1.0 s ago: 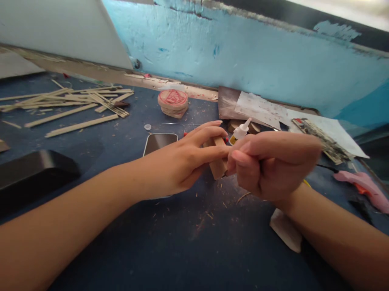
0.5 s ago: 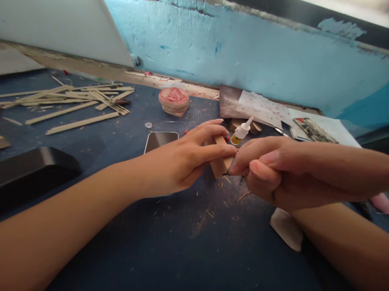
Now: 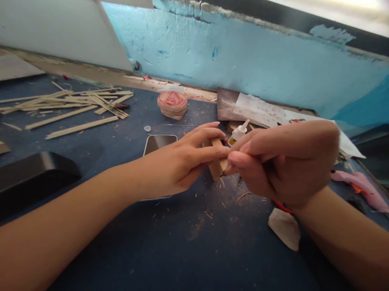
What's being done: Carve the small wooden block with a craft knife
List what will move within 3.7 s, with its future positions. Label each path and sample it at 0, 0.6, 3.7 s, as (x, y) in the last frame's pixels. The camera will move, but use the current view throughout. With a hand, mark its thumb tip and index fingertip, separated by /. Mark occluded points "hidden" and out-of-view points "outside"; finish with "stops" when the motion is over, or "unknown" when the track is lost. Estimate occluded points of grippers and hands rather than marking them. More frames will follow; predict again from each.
wooden-handled craft knife: hidden (233, 227) (244, 176)
left hand: (205, 165)/(233, 162) (211, 165)/(234, 157) (212, 160)/(237, 158)

